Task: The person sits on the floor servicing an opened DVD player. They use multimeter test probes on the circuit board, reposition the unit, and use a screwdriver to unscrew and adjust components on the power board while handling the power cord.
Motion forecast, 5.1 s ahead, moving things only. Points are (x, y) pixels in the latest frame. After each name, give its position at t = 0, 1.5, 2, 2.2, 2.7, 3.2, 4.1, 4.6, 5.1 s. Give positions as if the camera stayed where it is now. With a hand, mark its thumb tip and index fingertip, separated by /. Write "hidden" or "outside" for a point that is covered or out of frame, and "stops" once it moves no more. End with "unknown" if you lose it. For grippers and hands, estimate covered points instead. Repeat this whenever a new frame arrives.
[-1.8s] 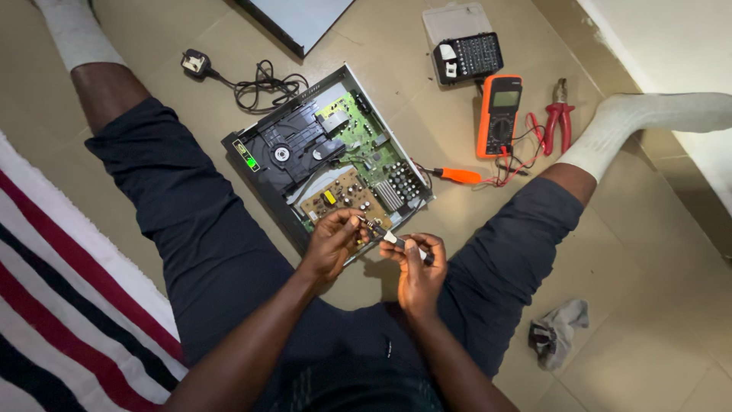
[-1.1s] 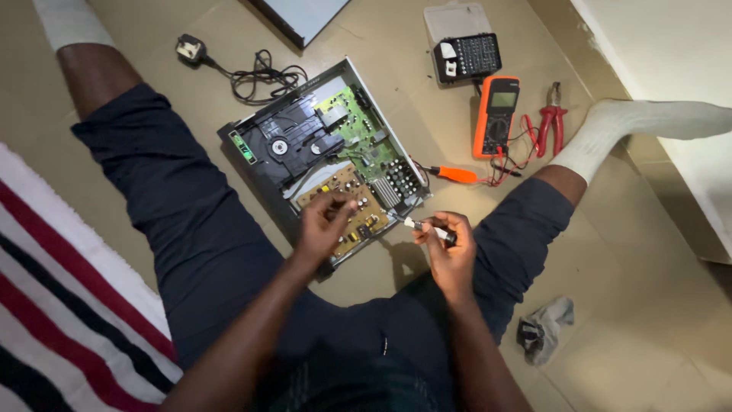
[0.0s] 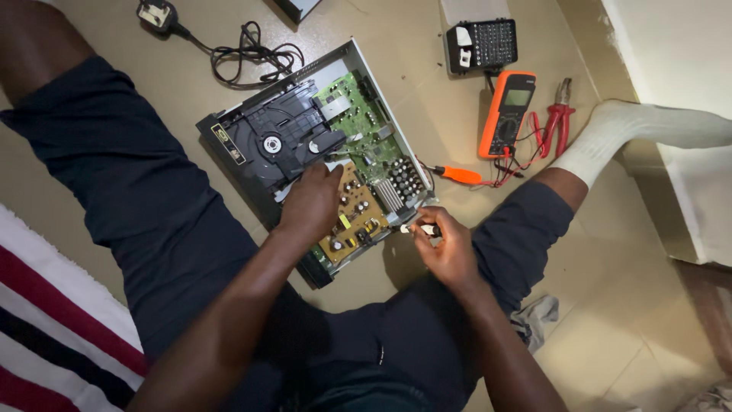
black and white screwdriver: (416, 229) (403, 228) (403, 229) (400, 229) (402, 233) (402, 236) (402, 233) stops
left hand: (334, 195)/(338, 170) (332, 204)/(338, 163) (332, 215)/(336, 176) (335, 216)/(337, 171) (334, 206)/(337, 173) (334, 216)/(338, 172) (333, 196)/(339, 171) (335, 202)/(339, 171) (335, 215)/(339, 173)
right hand: (414, 230)/(422, 210) (402, 229)/(403, 217) (399, 224)/(407, 220) (397, 225)/(403, 223) (401, 240)/(407, 226) (398, 238)/(408, 233) (400, 237)/(413, 234) (408, 246)/(396, 238) (417, 247)/(408, 232)

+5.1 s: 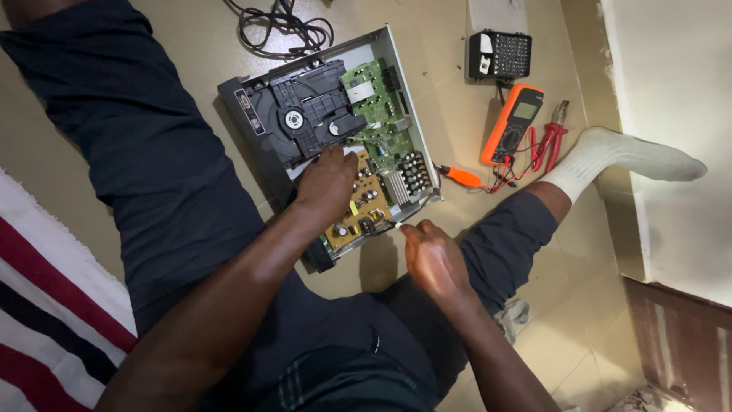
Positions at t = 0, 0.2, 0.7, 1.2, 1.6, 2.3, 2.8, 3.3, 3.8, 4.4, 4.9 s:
left hand: (339, 202)/(348, 159) (337, 201)/(347, 161) (338, 202)/(347, 165) (345, 186)/(356, 161) (395, 228)/(399, 228) (385, 224)/(400, 217) (385, 217)/(399, 214) (370, 174)/(371, 165) (348, 171)/(358, 157) (351, 165)/(352, 162) (349, 163)/(354, 161)
right hand: (419, 241)/(411, 226) (406, 237)/(406, 229) (408, 241)/(402, 235) (407, 254)/(401, 240) (410, 246)/(400, 233) (408, 249)/(399, 233) (409, 247)/(400, 231) (410, 244)/(403, 231) (410, 242)/(402, 231) (406, 248)/(400, 233) (409, 250)/(401, 232)

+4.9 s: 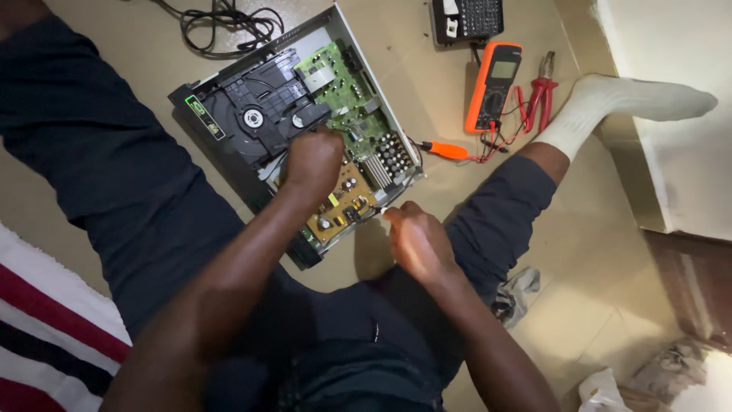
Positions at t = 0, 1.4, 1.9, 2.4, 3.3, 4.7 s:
left hand: (326, 154)/(331, 150) (339, 166)/(340, 150) (336, 162)/(338, 154) stops
right hand: (396, 233)/(386, 216) (382, 208)/(390, 205) (389, 217)/(402, 212) (387, 218)/(400, 204) (390, 201)/(408, 201) (393, 222)/(397, 211)

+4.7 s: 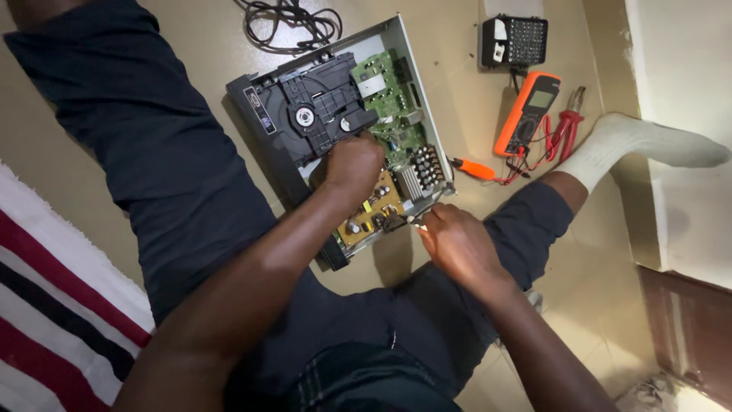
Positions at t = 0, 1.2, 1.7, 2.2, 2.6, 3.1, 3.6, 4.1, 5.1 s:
black and white screwdriver: (416, 223) (426, 227) (426, 226) (419, 216) (428, 224) (423, 221) (426, 218) (416, 217) (460, 218)
left hand: (364, 163)/(366, 159) (415, 230)/(423, 214) (413, 231)/(429, 221) (415, 232)/(428, 210) (418, 232)/(430, 221) (417, 232)/(428, 213) (416, 226)/(427, 217) (396, 220)/(408, 206) unknown
right hand: (422, 233)/(426, 223) (416, 230)/(434, 211) (429, 234)/(433, 227) (418, 216)/(433, 225) (432, 234)/(434, 219) (421, 227)/(433, 222) (426, 225)/(437, 221) (406, 218)/(419, 214) (468, 219)/(465, 220)

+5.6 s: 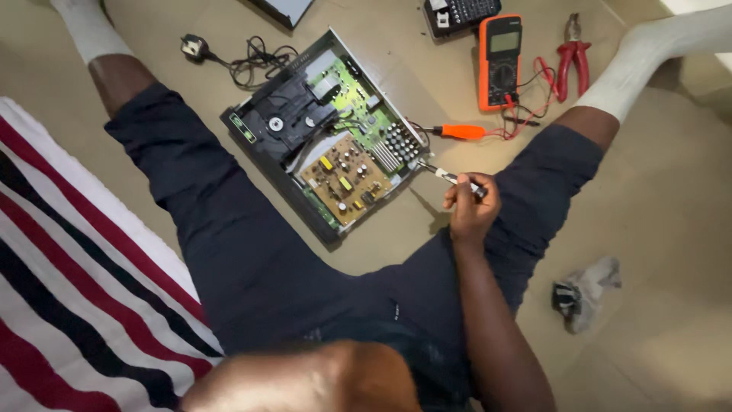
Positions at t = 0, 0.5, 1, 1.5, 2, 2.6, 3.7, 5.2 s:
black and white screwdriver: (451, 179) (454, 180) (457, 180) (471, 178) (461, 193) (453, 205) (447, 182) (394, 206)
right hand: (463, 178)/(462, 180) (465, 179)/(466, 183) (467, 180)/(468, 182) (475, 191)/(480, 181) (470, 205)/(470, 196) (464, 218)/(463, 207) (452, 190)/(454, 183) (408, 216)/(409, 207)

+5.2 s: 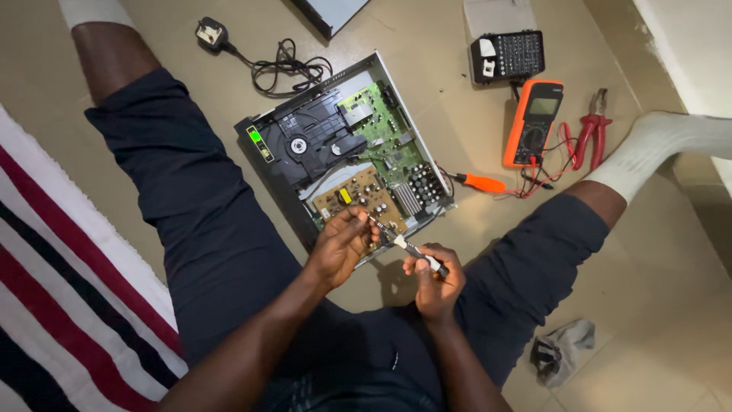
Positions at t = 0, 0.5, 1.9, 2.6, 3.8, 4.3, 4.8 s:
black and white screwdriver: (408, 247) (412, 247) (412, 237) (421, 221) (394, 189) (383, 172) (386, 180)
left hand: (362, 219)/(365, 217) (364, 219)/(368, 217) (365, 206)/(380, 201) (382, 216)/(388, 227) (407, 243)/(402, 241) (408, 244)/(404, 241) (364, 199)/(365, 198)
right hand: (422, 262)/(423, 251) (426, 260)/(426, 250) (424, 250)/(421, 238) (424, 227)/(425, 216) (386, 192)/(390, 179) (374, 176)/(381, 164) (376, 179)/(383, 166)

